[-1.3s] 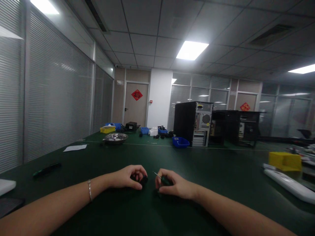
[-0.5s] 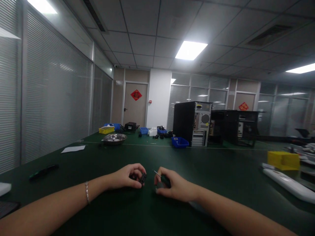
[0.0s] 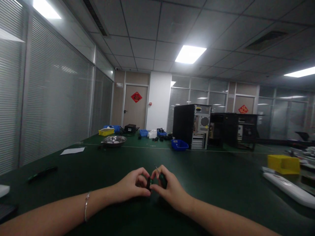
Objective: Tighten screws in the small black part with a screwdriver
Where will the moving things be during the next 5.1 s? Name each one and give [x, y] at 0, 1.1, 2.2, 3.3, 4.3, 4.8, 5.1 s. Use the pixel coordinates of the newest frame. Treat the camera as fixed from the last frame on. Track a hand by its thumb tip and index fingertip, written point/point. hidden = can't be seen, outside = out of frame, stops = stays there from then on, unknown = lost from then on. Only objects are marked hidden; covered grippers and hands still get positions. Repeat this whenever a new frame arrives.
green-handled screwdriver: [161, 177] [160, 178] [164, 177] [156, 179] [153, 181] stops
small black plastic part: [147, 184] [144, 180] [135, 165] [141, 175] [140, 178] stops
tiny green circuit board: [151, 182] [149, 181] hidden hidden [140, 177] stops
left hand: [149, 196]/[150, 180] [149, 177]/[149, 176] [138, 164]/[139, 167] [143, 178]/[146, 172] [143, 182]/[147, 176] stops
right hand: [154, 188]/[157, 180] [150, 185]/[153, 181] [156, 181]/[159, 180] [156, 185]/[152, 177] [150, 187]/[146, 178] stops

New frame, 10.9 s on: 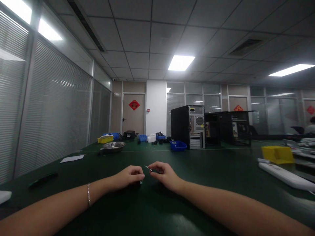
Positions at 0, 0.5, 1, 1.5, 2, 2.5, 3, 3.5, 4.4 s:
green-handled screwdriver: [155, 170] [154, 171] [151, 181] [151, 181] [152, 178] [152, 179] [153, 174] [154, 169] [155, 167]
small black plastic part: [139, 178] [139, 177] [139, 180] [137, 173] [138, 170] [135, 171] [136, 172] [142, 170] [145, 172]
tiny green circuit board: [141, 182] [144, 192] [144, 192] [144, 192] [145, 188] [148, 188] [147, 181] [147, 173] [148, 172]
left hand: [145, 177]/[144, 180] [144, 182]/[146, 179] [136, 189]/[145, 177] [135, 178]/[143, 167] [136, 175]/[142, 169] [137, 174]/[142, 171] [138, 172]/[143, 169] [142, 175]/[146, 169] [148, 177]/[151, 169]
right hand: [151, 174]/[148, 169] [151, 175]/[148, 169] [151, 197]/[144, 186] [149, 191]/[146, 188] [151, 188]/[146, 186] [153, 188]/[147, 187] [152, 183]/[148, 179] [150, 175]/[149, 172] [150, 173]/[150, 169]

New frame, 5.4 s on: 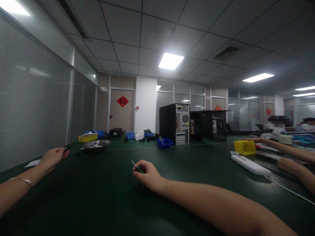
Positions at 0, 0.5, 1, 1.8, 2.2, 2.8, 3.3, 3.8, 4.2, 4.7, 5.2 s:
small black plastic part: [66, 149] hidden hidden [87, 151] [118, 162] [119, 169] [124, 171] stops
right hand: [135, 174]/[134, 170] [134, 176]/[133, 172] [134, 177]/[132, 173] [134, 178]/[132, 175] [136, 175]/[134, 171] [136, 171]/[134, 169] [135, 174]/[131, 169] [134, 174]/[130, 170] [133, 177]/[128, 173] stops

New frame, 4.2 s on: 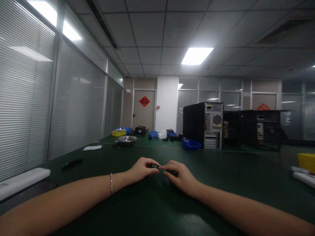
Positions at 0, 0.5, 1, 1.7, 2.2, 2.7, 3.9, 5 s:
small black plastic part: [156, 167] [157, 168] [157, 168] [155, 164] [157, 168] [157, 167] [159, 168] [156, 175]
tiny green circuit board: [156, 167] hidden hidden [155, 163] [157, 166] hidden [162, 169] [163, 183]
left hand: [160, 172]/[162, 168] [160, 172]/[162, 169] [160, 171]/[162, 168] [157, 170]/[159, 161] [158, 170]/[161, 166] [159, 169]/[162, 164] [159, 169]/[161, 164] [161, 174]/[162, 173]

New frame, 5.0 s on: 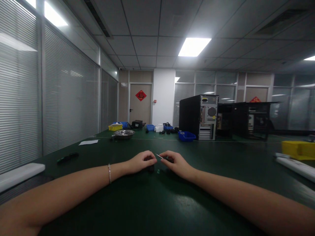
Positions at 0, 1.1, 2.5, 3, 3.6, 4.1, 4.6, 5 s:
small black plastic part: [151, 165] [157, 160] [131, 139] [130, 139] [129, 140] [153, 157] [154, 160] [154, 160]
tiny green circuit board: [158, 171] [160, 160] hidden hidden hidden [155, 158] hidden hidden
left hand: [156, 163]/[157, 162] [161, 170]/[160, 158] [132, 135]/[134, 137] unknown

